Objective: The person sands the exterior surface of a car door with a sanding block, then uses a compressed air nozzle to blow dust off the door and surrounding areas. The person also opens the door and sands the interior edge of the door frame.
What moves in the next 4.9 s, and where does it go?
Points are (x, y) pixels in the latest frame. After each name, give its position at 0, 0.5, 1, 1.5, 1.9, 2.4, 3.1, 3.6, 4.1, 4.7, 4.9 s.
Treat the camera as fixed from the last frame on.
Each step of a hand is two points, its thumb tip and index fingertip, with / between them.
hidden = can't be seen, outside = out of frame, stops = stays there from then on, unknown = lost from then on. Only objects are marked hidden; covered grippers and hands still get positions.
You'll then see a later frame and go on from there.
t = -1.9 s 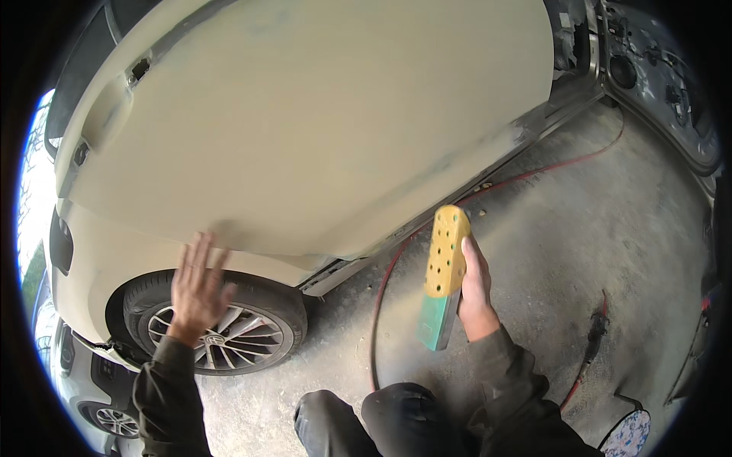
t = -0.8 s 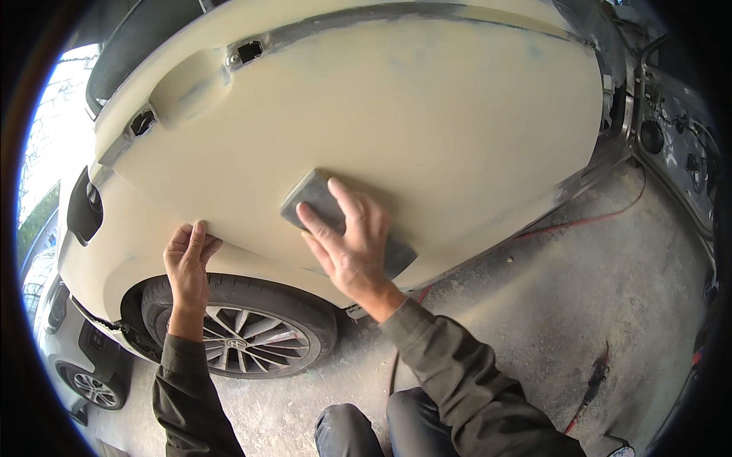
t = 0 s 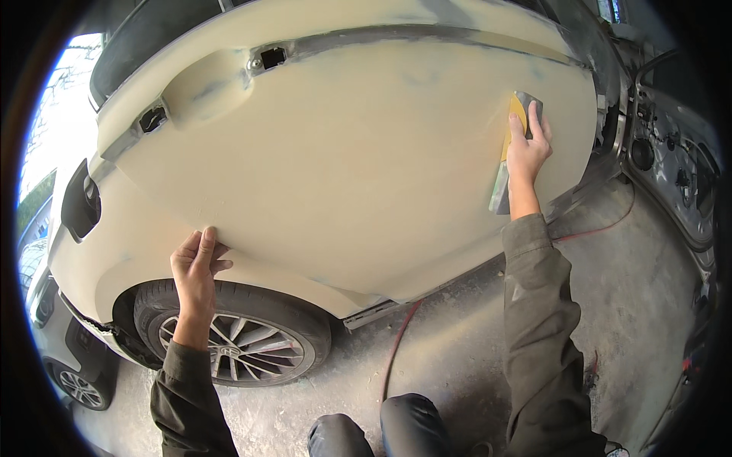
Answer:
long grey sanding block with yellow and green sandpaper: (516, 153) (381, 165) (286, 253) (319, 268) (451, 232) (494, 229) (409, 264) (429, 248) (390, 274) (526, 206) (547, 197)
left hand: (209, 228)/(220, 235) (193, 253)/(236, 239) (278, 339)/(321, 329) (196, 333)/(226, 317) (187, 209)/(202, 216) (168, 210)/(182, 208) (171, 202)/(186, 202) (165, 202)/(178, 198) (164, 204)/(177, 202) (156, 233)/(159, 238) (163, 258)/(158, 245)
right hand: (512, 111)/(530, 99) (347, 167)/(346, 132) (264, 262)/(242, 244) (297, 274)/(284, 258) (436, 212)/(465, 191) (504, 201)/(525, 197) (415, 246)/(441, 245) (451, 225)/(467, 225) (389, 256)/(419, 252) (543, 191)/(550, 194) (566, 180)/(568, 186)

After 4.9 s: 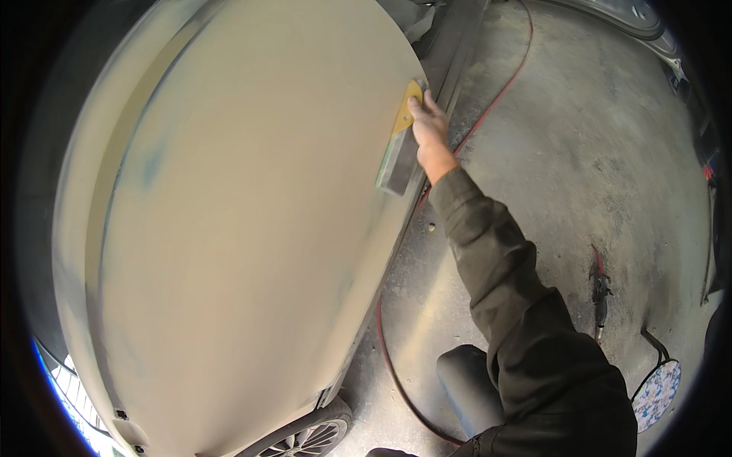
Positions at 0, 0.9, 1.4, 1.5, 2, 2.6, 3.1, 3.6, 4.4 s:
long grey sanding block with yellow and green sandpaper: (404, 137) (397, 128) (290, 319) (284, 339) (373, 88) (397, 43) (338, 32) (225, 198) (190, 279)
left hand: outside/(201, 454) outside/(200, 449) outside/(197, 447) outside/(198, 450) outside/(207, 452) outside/(212, 451) (206, 455)/(212, 456) (205, 452)/(213, 456) (206, 446)/(216, 449)
right hand: (410, 99)/(422, 94) (386, 99)/(402, 76) (263, 339)/(244, 326) (257, 367)/(237, 363) (343, 72)/(361, 40) (371, 20)/outside (311, 36)/(308, 4) (204, 230)/(159, 216) (163, 281)/(129, 256)

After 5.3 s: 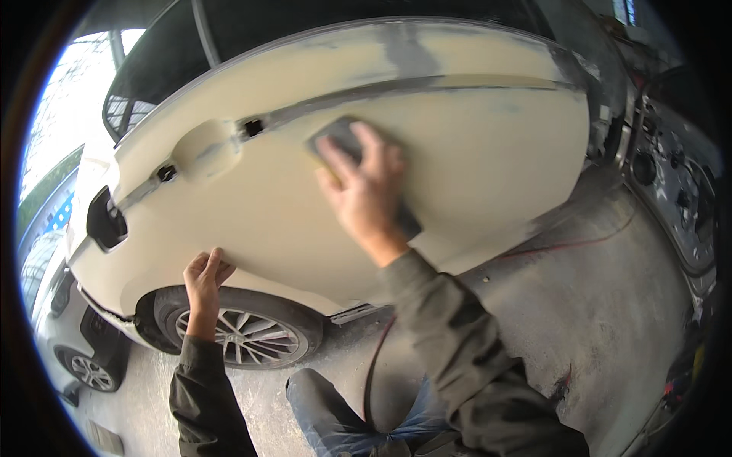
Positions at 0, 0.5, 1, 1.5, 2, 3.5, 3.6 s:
long grey sanding block with yellow and green sandpaper: (366, 181) (285, 215) (282, 177) (209, 199) (193, 198) (265, 194) (327, 168)
left hand: (217, 250)/(223, 256) (238, 258)/(246, 253) (251, 258)/(259, 260) (263, 255)/(271, 258) (265, 254)/(272, 252) (239, 273)/(249, 257) (211, 260)/(223, 245)
right hand: (332, 181)/(330, 151) (261, 224)/(243, 206) (282, 202)/(250, 196) (209, 218)/(182, 213) (199, 219)/(169, 218) (235, 214)/(216, 200) (300, 178)/(284, 155)

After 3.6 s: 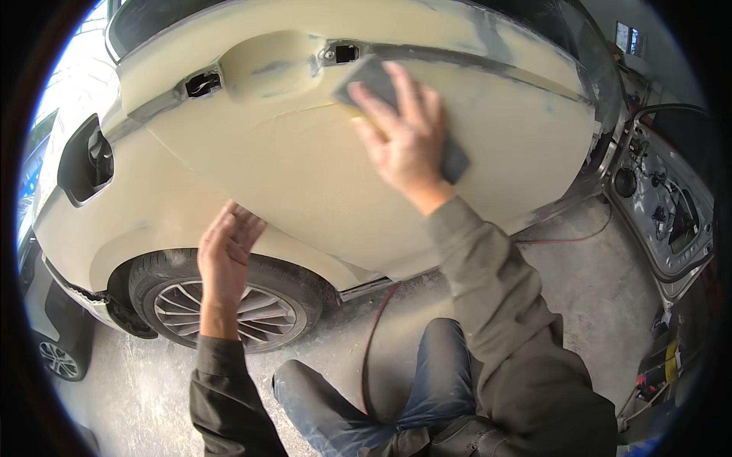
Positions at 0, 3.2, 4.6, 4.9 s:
long grey sanding block with yellow and green sandpaper: (403, 121) (482, 217) (472, 166) (524, 177)
left hand: (225, 216)/(238, 200) (130, 132)/(145, 128) (119, 159)/(132, 156) (113, 158)/(127, 155)
right hand: (364, 127)/(357, 97) (453, 235)/(443, 237) (448, 155)/(456, 132) (508, 165)/(519, 150)

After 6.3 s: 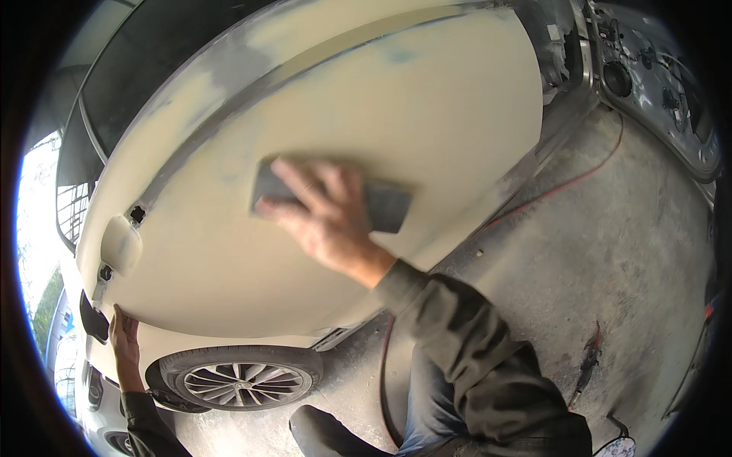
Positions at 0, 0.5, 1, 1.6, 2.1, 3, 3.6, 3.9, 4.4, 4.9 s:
long grey sanding block with yellow and green sandpaper: (332, 198) (292, 194) (350, 156) (347, 196) (270, 250) (267, 357) (528, 321) (553, 319) (588, 345) (583, 343)
left hand: (112, 309)/(121, 303) (118, 305)/(127, 301) (123, 301)/(135, 297) (123, 298)/(136, 291) (124, 298)/(137, 288) (129, 318)/(127, 314) (350, 192)/(347, 129) (341, 215)/(349, 153) (518, 98)/(521, 62) (482, 125)/(494, 84)
right hand: (291, 219)/(269, 210) (253, 203)/(235, 185) (319, 148)/(317, 115) (313, 177)/(312, 144) (256, 259)/(229, 250) (241, 380)/(226, 377) (516, 316)/(522, 285) (551, 304)/(556, 280) (586, 332)/(598, 316) (583, 334)/(594, 316)

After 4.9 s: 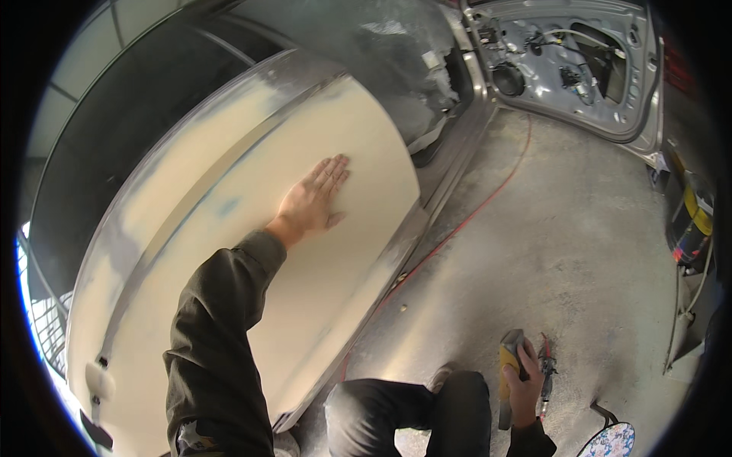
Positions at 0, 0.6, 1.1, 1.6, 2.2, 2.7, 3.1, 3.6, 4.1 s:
long grey sanding block with yellow and green sandpaper: (510, 377) (500, 365) (502, 369) (546, 389) (549, 395) (547, 392) (544, 398) (535, 401) (561, 419)
left hand: (341, 215)/(344, 168) (198, 403)/(188, 377) (292, 309)/(290, 267) unknown
right hand: (506, 370)/(516, 348) (501, 354)/(505, 328) (498, 362)/(501, 335) (546, 382)/(558, 360) (555, 385)/(567, 364) (553, 379)/(564, 355) (548, 389)/(560, 366) (541, 393)/(553, 374) (575, 406)/(590, 391)

